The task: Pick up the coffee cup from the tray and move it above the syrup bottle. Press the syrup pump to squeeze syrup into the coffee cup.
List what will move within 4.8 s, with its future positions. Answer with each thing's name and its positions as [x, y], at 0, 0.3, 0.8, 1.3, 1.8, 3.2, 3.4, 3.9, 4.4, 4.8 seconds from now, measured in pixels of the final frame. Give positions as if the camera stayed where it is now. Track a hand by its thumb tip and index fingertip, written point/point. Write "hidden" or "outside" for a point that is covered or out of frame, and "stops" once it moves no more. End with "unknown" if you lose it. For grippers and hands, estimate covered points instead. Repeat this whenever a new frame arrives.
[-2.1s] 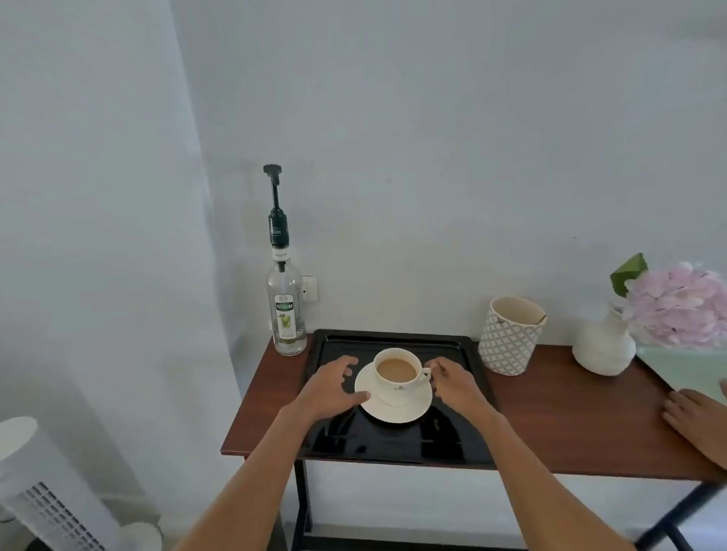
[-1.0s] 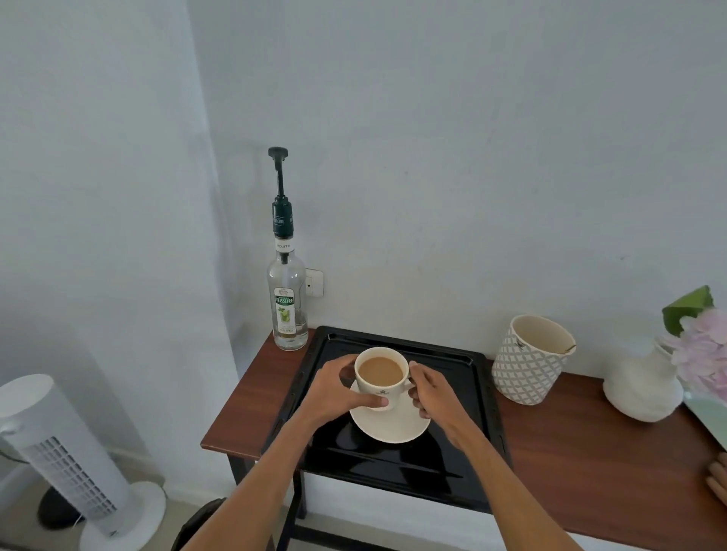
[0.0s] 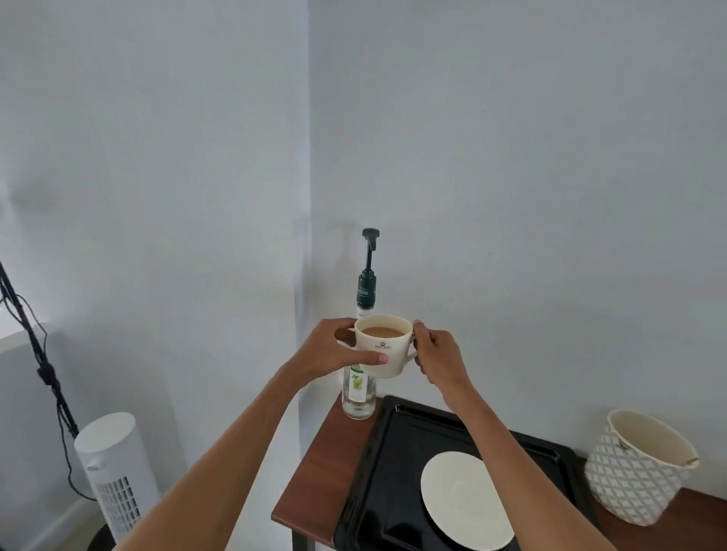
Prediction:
white coffee cup: [384, 344] [374, 312] [370, 303] [377, 294] [377, 287] stops
left hand: [383, 359]/[377, 334] [369, 325]/[366, 301] [368, 317]/[366, 292] [374, 305]/[372, 284] [351, 302]/[359, 283] [378, 229]/[382, 228] [378, 229]/[382, 228] [379, 230]/[382, 229] [378, 234]/[380, 233] [377, 228]/[380, 226]
right hand: [416, 323]/[418, 353] [410, 294]/[406, 322] [405, 281]/[402, 314] [413, 285]/[405, 297] [416, 277]/[412, 288] [419, 270]/[411, 280] [420, 271]/[417, 282] [416, 273]/[412, 282] [413, 275]/[409, 285] [414, 276]/[405, 283]

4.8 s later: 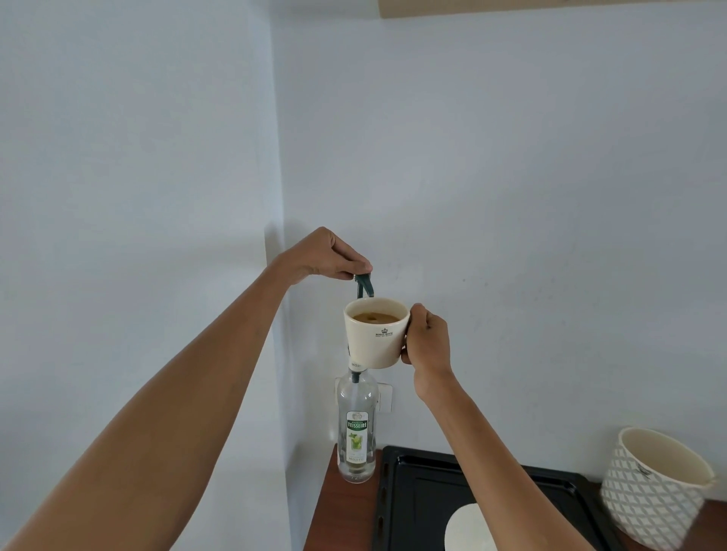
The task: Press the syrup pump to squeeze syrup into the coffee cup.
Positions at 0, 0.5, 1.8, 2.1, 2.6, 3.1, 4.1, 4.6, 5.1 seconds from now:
white coffee cup: [376, 332] [377, 331] [381, 331] [380, 328] [382, 328] [381, 334] [377, 332] [384, 332] [399, 336]
right hand: [416, 319]/[409, 329] [419, 318]/[417, 330] [422, 317]/[422, 329] [421, 314]/[419, 327] [422, 314]/[415, 325] [420, 321]/[420, 332] [418, 320]/[421, 333] [425, 318]/[426, 331] [443, 321]/[440, 335]

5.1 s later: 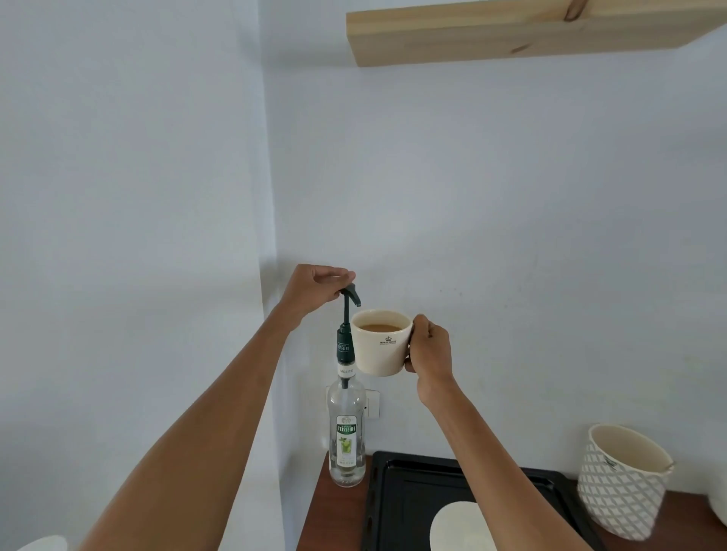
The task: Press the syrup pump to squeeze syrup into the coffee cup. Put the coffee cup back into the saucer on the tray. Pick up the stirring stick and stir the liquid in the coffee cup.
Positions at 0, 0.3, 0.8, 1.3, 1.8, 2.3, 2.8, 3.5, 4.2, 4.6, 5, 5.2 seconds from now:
white coffee cup: [381, 342] [392, 344] [429, 378] [466, 470] [488, 527] stops
wooden stirring stick: [670, 465] [670, 465] [670, 465] [670, 465] [670, 465] [670, 465] [670, 465] [672, 471] [651, 423] [545, 431] [504, 499] [501, 503]
left hand: [353, 277]/[353, 276] [323, 282]/[323, 294] [429, 405]/[412, 372] [467, 508]/[447, 456] outside/[468, 512] outside/[469, 512] outside/[468, 510] outside/[478, 520] outside/[479, 517] outside/[476, 514] outside/[478, 512] outside/[478, 511]
right hand: [420, 328]/[417, 340] [431, 332]/[425, 343] [469, 367]/[458, 375] [505, 459]/[498, 476] [517, 508]/[518, 536] [514, 507]/[510, 536] [516, 504]/[522, 519] [674, 464]/[682, 454] [672, 387]/[662, 393] [567, 384]/[555, 395] [496, 451]/[496, 468] [495, 455]/[488, 478]

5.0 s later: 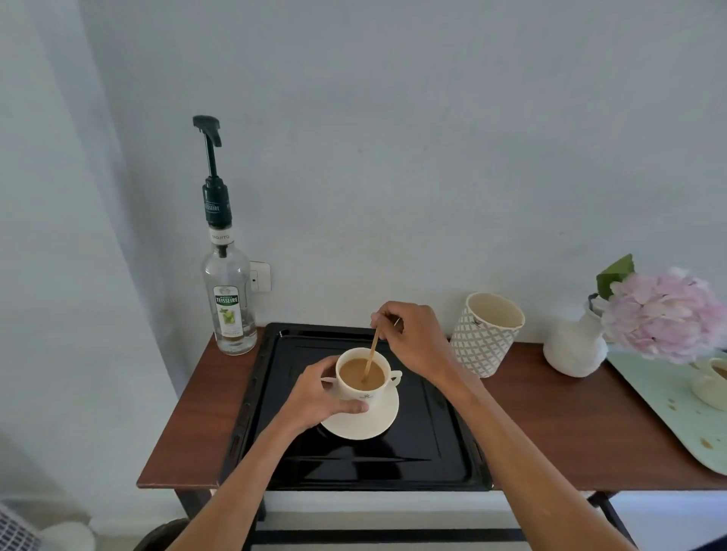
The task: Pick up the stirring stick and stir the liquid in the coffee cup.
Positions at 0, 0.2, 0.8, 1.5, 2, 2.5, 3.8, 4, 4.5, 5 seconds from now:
wooden stirring stick: [371, 352] [368, 356] [381, 354] [361, 347] [370, 342] [378, 344] [370, 343] [377, 344] [369, 337] [292, 333]
left hand: [370, 409]/[357, 366] [371, 409]/[356, 365] [368, 410]/[357, 367] [369, 412]/[358, 368] [368, 412]/[356, 368] [369, 411]/[357, 367] [364, 413]/[355, 369] [351, 405]/[340, 360] [224, 391]/[221, 374] [189, 391]/[185, 374]
right hand: [374, 313]/[373, 328] [373, 317]/[365, 337] [384, 313]/[382, 338] [376, 312]/[367, 334] [381, 310]/[373, 331] [385, 307]/[379, 330] [384, 309]/[374, 329] [389, 298]/[382, 321] [393, 282]/[380, 303] [332, 277]/[316, 299]

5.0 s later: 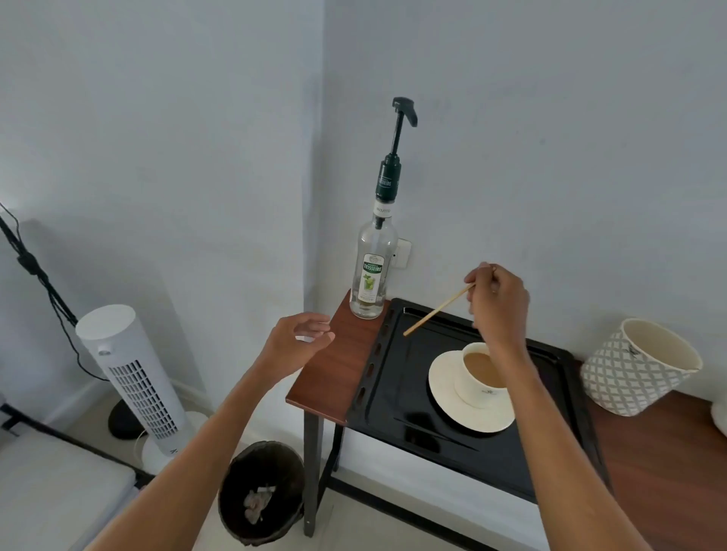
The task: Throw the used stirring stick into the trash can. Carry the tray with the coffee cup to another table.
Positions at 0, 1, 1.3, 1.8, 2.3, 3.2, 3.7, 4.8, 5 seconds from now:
wooden stirring stick: [437, 310] [277, 407] [250, 423] hidden hidden hidden hidden hidden hidden
left hand: [333, 337]/[331, 322] [256, 310]/[249, 269] [259, 317]/[251, 278] [256, 318]/[253, 279] [235, 324]/[236, 279] [376, 343]/[378, 295] [417, 359]/[403, 324] [393, 339]/[383, 317] [391, 341]/[383, 317]
right hand: [486, 265]/[464, 284] [263, 375]/[258, 379] [261, 414]/[259, 418] [260, 425]/[264, 425] [250, 346]/[267, 345] [451, 310]/[467, 299] [590, 382]/[593, 377] [570, 401]/[582, 382] [572, 406]/[583, 385]

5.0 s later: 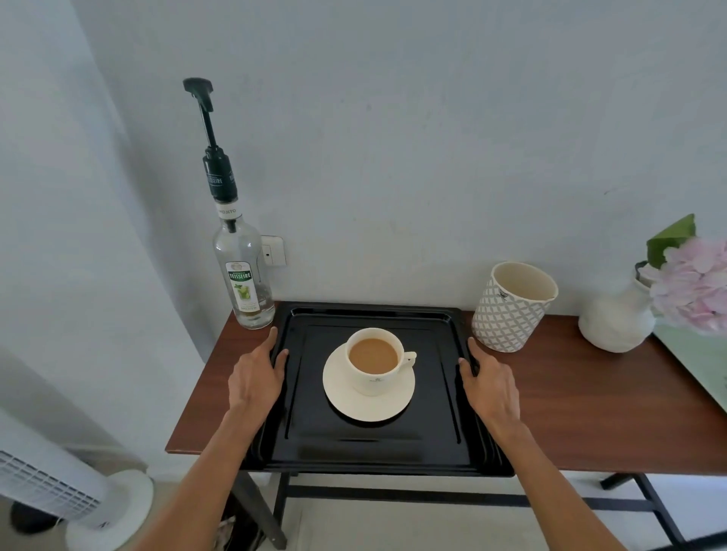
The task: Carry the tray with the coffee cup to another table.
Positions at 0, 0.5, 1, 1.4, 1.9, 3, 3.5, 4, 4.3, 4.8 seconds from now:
white coffee cup: [374, 360] [372, 378] [343, 412] [259, 480] outside hidden hidden hidden hidden hidden
white saucer: [369, 383] [367, 401] [342, 436] [265, 503] outside hidden hidden hidden hidden hidden
black tray: [374, 387] [373, 406] [349, 439] [275, 503] outside hidden hidden hidden hidden hidden
left hand: [284, 348]/[271, 324] [272, 363]/[261, 336] [222, 413]/[205, 383] [95, 524]/[61, 492] outside unknown
right hand: [466, 359]/[474, 336] [472, 375]/[479, 350] [453, 384]/[457, 353] [383, 408]/[383, 371] [207, 479]/[205, 432] unknown

